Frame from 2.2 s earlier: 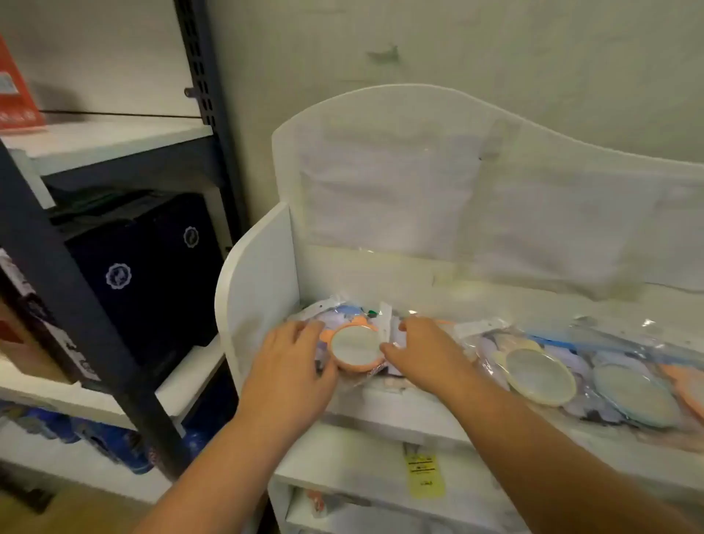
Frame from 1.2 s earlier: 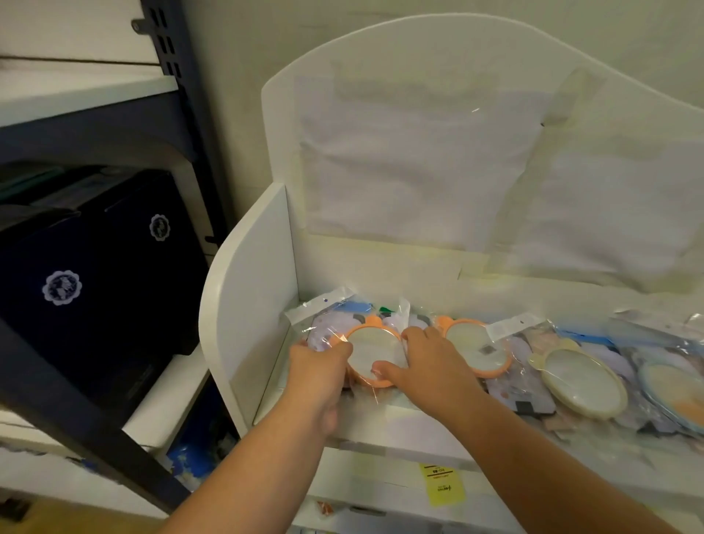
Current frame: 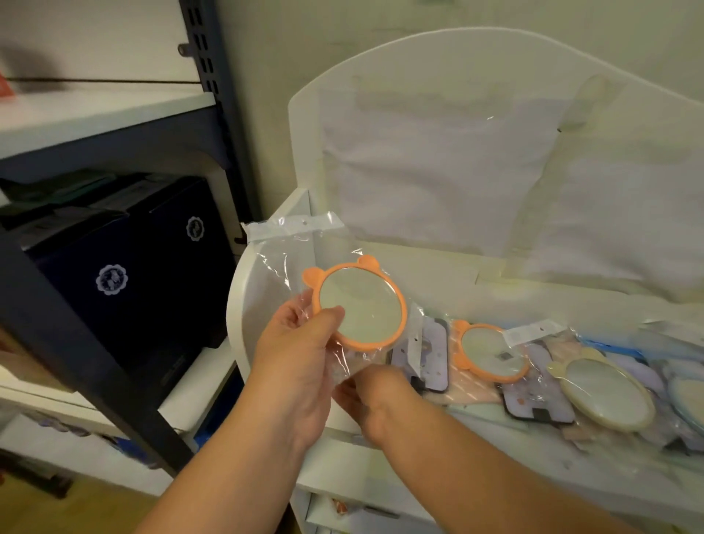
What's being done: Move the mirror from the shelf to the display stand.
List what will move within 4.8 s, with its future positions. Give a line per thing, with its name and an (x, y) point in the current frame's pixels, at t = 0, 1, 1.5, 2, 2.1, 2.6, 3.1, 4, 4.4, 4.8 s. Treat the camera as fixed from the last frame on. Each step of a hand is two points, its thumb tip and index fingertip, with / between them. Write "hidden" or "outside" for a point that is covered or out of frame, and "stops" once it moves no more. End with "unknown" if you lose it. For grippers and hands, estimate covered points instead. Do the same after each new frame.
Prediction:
orange bear-ear round mirror: (359, 305) (460, 321) outside hidden hidden outside outside outside outside outside
cartoon girl rectangular mirror: hidden (592, 369) hidden hidden hidden hidden outside outside outside outside
left hand: (341, 315)/(338, 294) (429, 325)/(431, 326) outside unknown
right hand: (338, 369)/(334, 359) (598, 407)/(567, 376) outside unknown

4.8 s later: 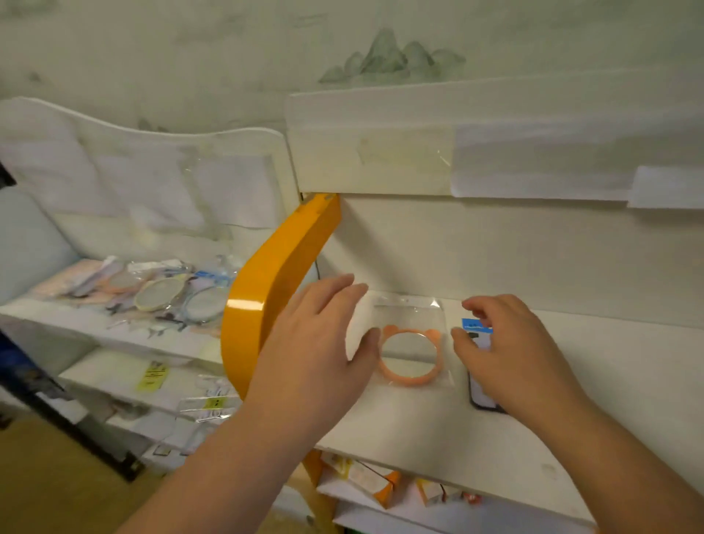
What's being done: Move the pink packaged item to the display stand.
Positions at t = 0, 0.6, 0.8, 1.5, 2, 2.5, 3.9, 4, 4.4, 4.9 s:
pink quilted packaged item: (64, 281) (64, 281) (64, 281) (64, 281) (64, 281) (63, 282) outside outside outside outside
cartoon girl rectangular mirror: (97, 277) (97, 277) (97, 277) (97, 277) (97, 277) (97, 277) (36, 266) (39, 261) (41, 292) outside
left hand: (377, 328)/(364, 282) (1, 360)/outside outside outside (14, 287)/(7, 279) (47, 289)/(28, 281) outside outside outside outside
right hand: (454, 331)/(459, 306) (63, 319)/(80, 279) (13, 338)/(36, 303) (10, 305)/(27, 285) (30, 284)/(39, 272) (16, 296)/(25, 284) (31, 261)/(26, 262) (35, 261)/(29, 258) (26, 308)/(51, 293) outside

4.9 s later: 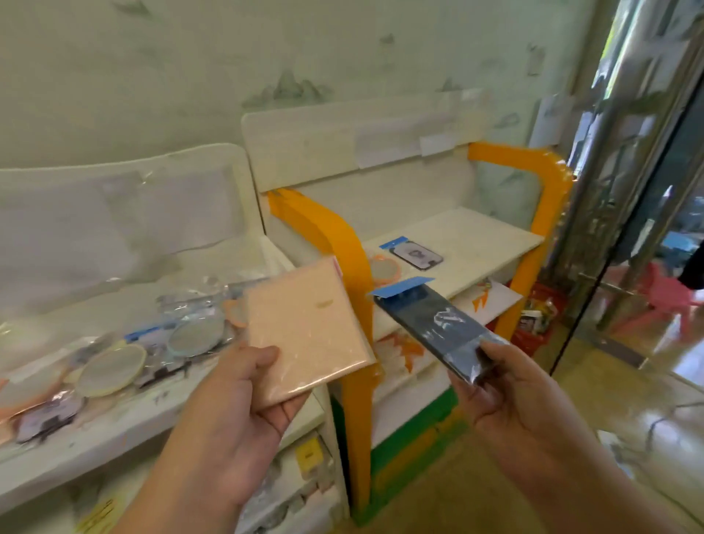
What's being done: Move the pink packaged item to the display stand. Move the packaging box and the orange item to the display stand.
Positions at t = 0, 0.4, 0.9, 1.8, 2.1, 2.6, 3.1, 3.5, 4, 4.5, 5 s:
pink quilted packaged item: (306, 330) (422, 310) (426, 260) (381, 252) (390, 256) (426, 254) (441, 256) (435, 250) (435, 250) hidden hidden
cartoon girl rectangular mirror: (438, 328) (530, 312) (499, 241) (419, 252) (425, 244) (432, 240) (432, 240) (432, 240) (432, 240) hidden hidden
left hand: (282, 351)/(283, 326) (424, 310)/(418, 295) (426, 249)/(423, 238) (415, 229)/(412, 218) (424, 230)/(422, 222) (448, 233)/(447, 227) (463, 224)/(448, 219) (440, 228)/(419, 216) (397, 282)/(356, 266) (260, 458)/(149, 474) (56, 516)/outside
right hand: (478, 337)/(460, 328) (563, 320)/(549, 307) (517, 244)/(512, 235) (438, 275)/(427, 270) (447, 265)/(434, 261) (499, 219)/(492, 207) (513, 221)/(505, 211) (481, 224)/(470, 214) (431, 253)/(412, 237) (314, 353)/(281, 330) (161, 426)/(131, 403)

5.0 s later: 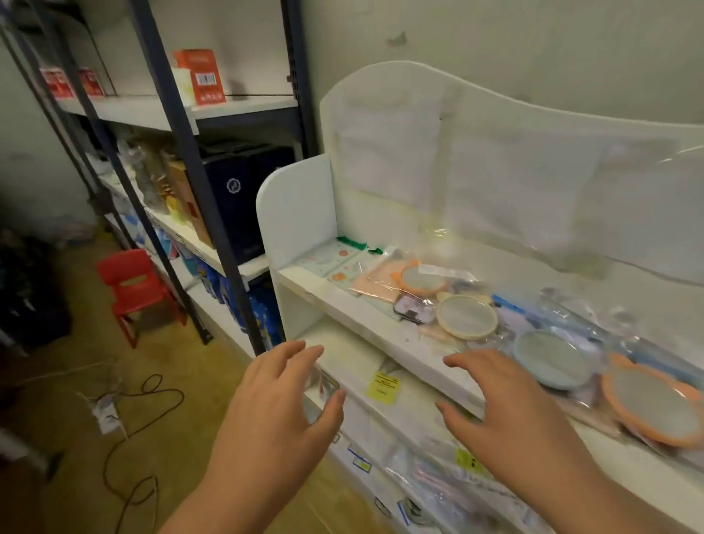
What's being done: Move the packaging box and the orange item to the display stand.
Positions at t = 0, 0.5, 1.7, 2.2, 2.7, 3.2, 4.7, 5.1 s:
green bear footprint package: (329, 257) (329, 257) (324, 240) (328, 238) (322, 235) (300, 223) hidden hidden
orange bear-ear round mirror: (421, 277) (421, 277) (421, 277) (416, 280) (406, 282) (399, 252) hidden hidden
left hand: (347, 384)/(326, 330) (310, 282)/(296, 263) (316, 243)/(321, 240) (310, 242)/(324, 235) (304, 240)/(318, 233) (283, 230)/(301, 220) outside unknown
right hand: (436, 401)/(436, 358) (374, 285)/(375, 261) (352, 276)/(363, 263) (385, 295)/(391, 283) (377, 285)/(383, 278) (393, 225)/(389, 232) unknown

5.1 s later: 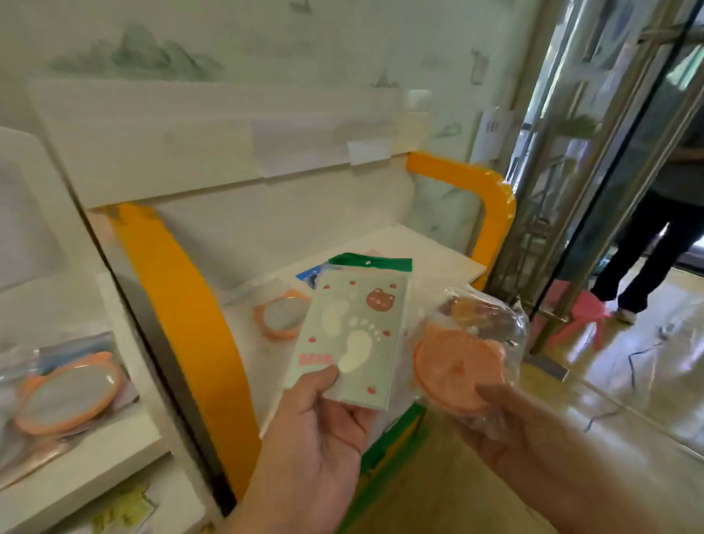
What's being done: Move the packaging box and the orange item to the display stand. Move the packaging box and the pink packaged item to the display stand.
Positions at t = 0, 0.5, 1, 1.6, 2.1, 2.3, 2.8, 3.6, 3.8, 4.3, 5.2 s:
green bear footprint package: (352, 330) (317, 253) (306, 228) (306, 243) (363, 239) (397, 235) (417, 242) (443, 231) (443, 231) hidden hidden
orange bear-ear round mirror: (459, 368) (384, 283) (300, 265) (293, 302) (286, 310) stops
left hand: (341, 366)/(336, 336) (312, 279)/(300, 260) (293, 260)/(279, 244) (293, 272)/(273, 270) (348, 262)/(339, 247) (391, 254)/(384, 244) (422, 253)/(410, 250) (418, 242)/(408, 227) (394, 254)/(367, 237) (116, 475)/outside unknown
right hand: (467, 396)/(460, 364) (395, 282)/(402, 263) (320, 261)/(313, 250) (307, 319)/(284, 308) (403, 256)/(397, 243) (447, 255)/(439, 239) (491, 265)/(483, 253) (458, 252)/(448, 238) (419, 254)/(408, 241) (273, 389)/(230, 369) outside

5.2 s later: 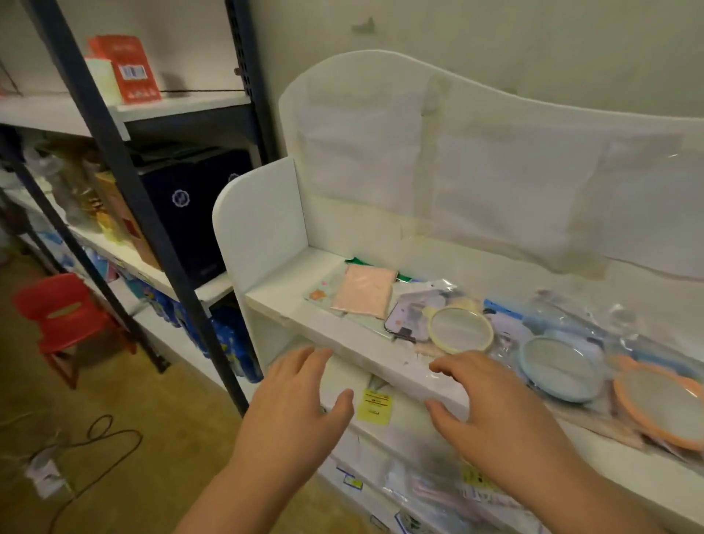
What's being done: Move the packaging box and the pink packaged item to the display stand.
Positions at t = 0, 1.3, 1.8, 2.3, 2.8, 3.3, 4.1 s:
pink quilted packaged item: (365, 290) (363, 290) (368, 268) (405, 273) (415, 282) (479, 333) hidden
green heart footprint package: (332, 286) (332, 286) (348, 286) (341, 287) (323, 275) (376, 288) outside
left hand: (353, 382)/(332, 332) (308, 283)/(314, 273) (340, 295)/(334, 271) (328, 304)/(338, 267) (312, 270)/(314, 267) (356, 278)/(367, 269) unknown
right hand: (422, 398)/(421, 360) (346, 306)/(349, 287) (366, 287)/(367, 268) (396, 281)/(392, 268) (400, 285)/(415, 273) (461, 339)/(497, 320) unknown

